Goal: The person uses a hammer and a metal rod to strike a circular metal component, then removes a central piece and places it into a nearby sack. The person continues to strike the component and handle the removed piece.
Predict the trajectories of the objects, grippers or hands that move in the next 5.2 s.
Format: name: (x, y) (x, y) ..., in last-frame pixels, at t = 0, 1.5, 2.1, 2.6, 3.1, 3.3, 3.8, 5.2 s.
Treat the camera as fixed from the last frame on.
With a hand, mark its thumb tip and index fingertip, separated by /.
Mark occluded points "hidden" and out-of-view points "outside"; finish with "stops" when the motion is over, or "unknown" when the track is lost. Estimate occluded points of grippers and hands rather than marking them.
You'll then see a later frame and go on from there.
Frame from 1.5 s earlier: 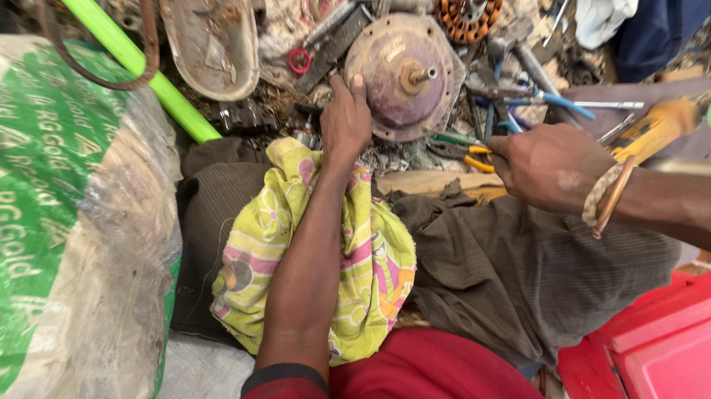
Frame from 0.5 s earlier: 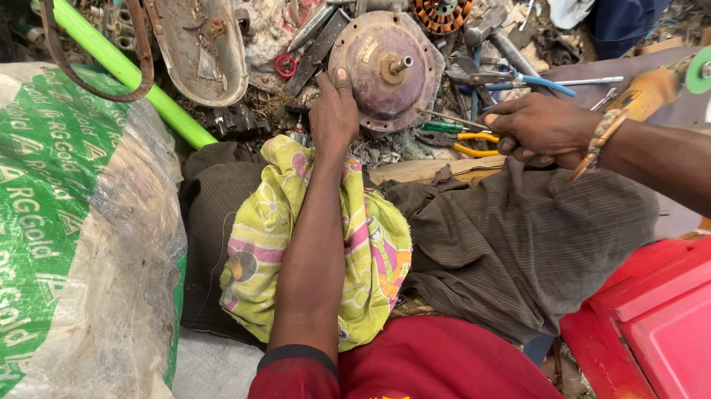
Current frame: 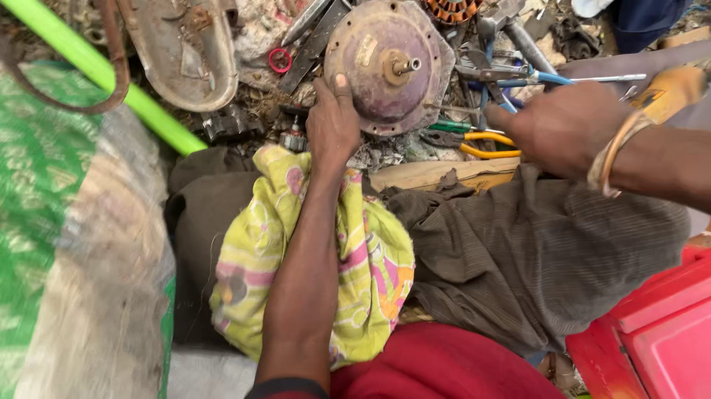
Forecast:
orange-handled screwdriver: (475, 112) (545, 118) stops
metal-handled hammer: (520, 40) (511, 23) (476, 100) (469, 104) (508, 90) (472, 107) (470, 94) (551, 37)
left hand: (340, 75)/(330, 88) (331, 59)/(310, 64) (327, 63)/(315, 75) (326, 63)/(303, 69) (330, 64)/(319, 75) (327, 67)/(319, 78) (333, 70)/(315, 79) (342, 56)/(318, 54)
right hand: (521, 132)/(507, 110) (517, 50)/(521, 42) (483, 119)/(490, 110) (483, 128)/(490, 115) (488, 107)/(486, 93) (485, 124)/(480, 107) (495, 112)/(503, 100) (504, 128)/(502, 106)

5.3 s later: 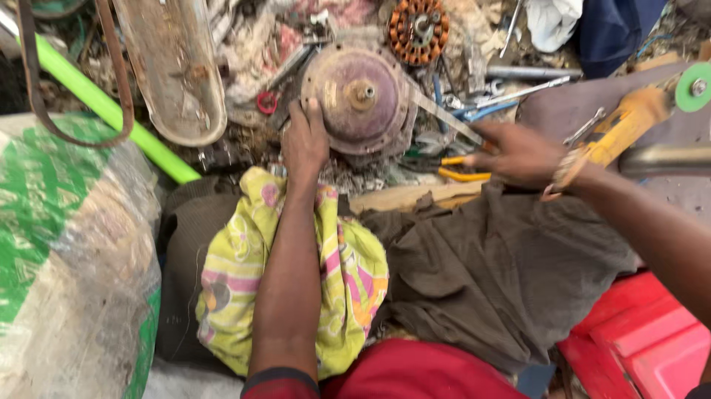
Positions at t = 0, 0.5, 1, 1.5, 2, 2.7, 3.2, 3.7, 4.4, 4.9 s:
orange-handled screwdriver: (464, 130) (450, 130) (446, 131) (441, 131) (429, 103) (454, 121) (464, 128) (491, 131) stops
blue-handled metal snips: (471, 114) (471, 114) (471, 114) (471, 114) (471, 114) (471, 114) (471, 114) (491, 65) (475, 48) (475, 48)
left hand: (313, 92)/(301, 92) (324, 89)/(291, 79) (325, 88)/(295, 78) (327, 88)/(296, 78) (312, 92)/(300, 84) (314, 95)/(302, 82) (310, 86)/(295, 77) (308, 82)/(296, 77) (312, 80)/(298, 78) (329, 85)/(293, 69)
right hand: (462, 152)/(463, 119) (476, 149)/(474, 134) (472, 150)/(474, 138) (472, 151)/(475, 135) (468, 116)/(473, 114) (484, 128)/(485, 115) (472, 146)/(473, 124) (508, 86)/(505, 79) (500, 104)/(504, 106) (520, 78)/(519, 61)

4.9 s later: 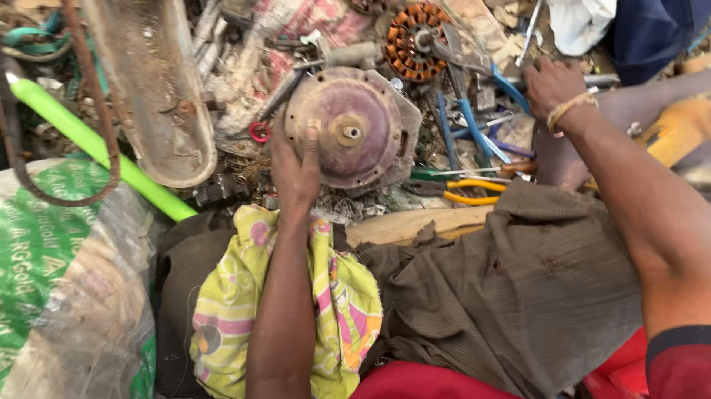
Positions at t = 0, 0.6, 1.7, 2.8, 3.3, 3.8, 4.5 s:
round purple metal motor housing: (348, 130) (351, 116) (346, 120) (338, 140) (358, 126) stops
metal-handled hammer: (544, 82) (582, 44) (434, 150) (432, 174) (432, 209) (423, 190) (447, 192)
left hand: (312, 129)/(280, 110) (327, 114)/(286, 96) (330, 126)/(287, 105) (329, 132)/(280, 115) (315, 132)/(294, 139) (321, 125)/(302, 140) (350, 145)/(287, 133)
right hand: (534, 95)/(534, 76) (574, 66)/(570, 71) (414, 166)/(419, 170) (420, 177)/(423, 186) (419, 214)/(418, 226) (409, 200)/(413, 210) (429, 207)/(435, 202)

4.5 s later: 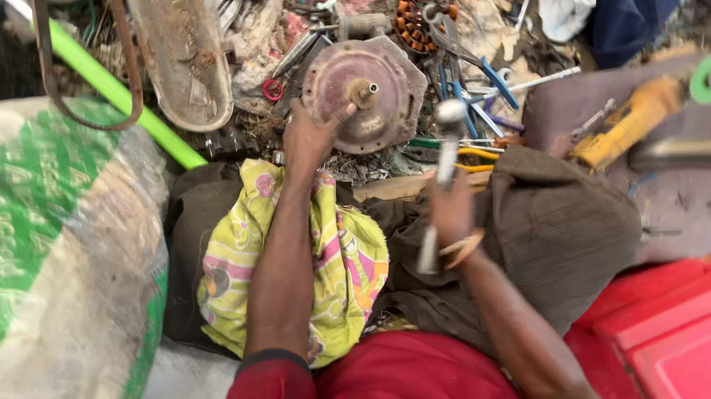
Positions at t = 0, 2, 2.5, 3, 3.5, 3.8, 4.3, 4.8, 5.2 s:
orange-handled screwdriver: (487, 142) (487, 142) (487, 142) (512, 126) (468, 129) (467, 122) (472, 109) (458, 108) (453, 105)
metal-handled hammer: (444, 168) (519, 68) (535, 45) stops
left hand: (357, 116)/(294, 105) (362, 121)/(300, 111) (358, 109)/(304, 99) (353, 102)/(294, 85) (354, 103)/(295, 83) (354, 103)/(296, 83) (351, 98)/(301, 83) (355, 99)/(302, 83) (355, 98)/(307, 82)
right hand: (430, 176)/(435, 173) (502, 82)/(502, 87) (535, 107)/(521, 100) (522, 137)/(516, 126) (481, 140)/(482, 127) (487, 141)/(486, 126) (482, 118)/(485, 107) (472, 116)/(467, 105) (488, 119)/(467, 97)

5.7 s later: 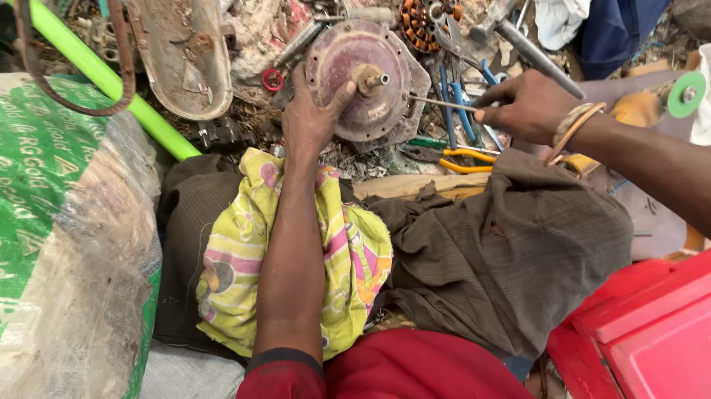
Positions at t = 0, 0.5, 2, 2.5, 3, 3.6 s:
round purple metal motor housing: (364, 82) (363, 80) (375, 86) (410, 73) (413, 66) (426, 65)
orange-handled screwdriver: (469, 109) (462, 110) (481, 80) (514, 73) (518, 68) (507, 58)
left hand: (354, 87)/(300, 63) (355, 89)/(300, 63) (343, 87)/(297, 64) (421, 87)/(439, 66) (421, 92)/(432, 71) (442, 77)/(443, 69)
right hand: (480, 118)/(477, 108) (476, 115)/(473, 108) (490, 84)/(502, 74) (526, 78)/(547, 64) (523, 70)/(547, 45) (491, 76)/(515, 24)

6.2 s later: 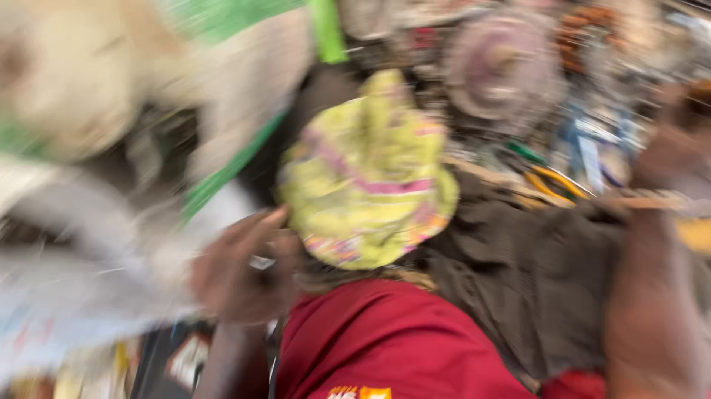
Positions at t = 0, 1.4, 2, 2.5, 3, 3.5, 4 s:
round purple metal motor housing: (502, 67) (513, 92) (508, 92) (525, 88) (522, 90) (532, 91) (514, 96)
orange-handled screwdriver: (695, 98) outside (702, 96) (658, 102) (648, 99) (641, 99) (654, 92)
left hand: (285, 223)/(274, 209) (534, 106)/(525, 30) (530, 94)/(497, 48) (560, 133)/(564, 125) (553, 132)/(555, 129) (557, 97)/(537, 44) (537, 98)/(524, 55)
right hand: (681, 94)/outside (708, 91)/outside (683, 94)/outside (650, 105)/outside (639, 104)/(693, 75) outside/(652, 96) (689, 65)/(648, 102)

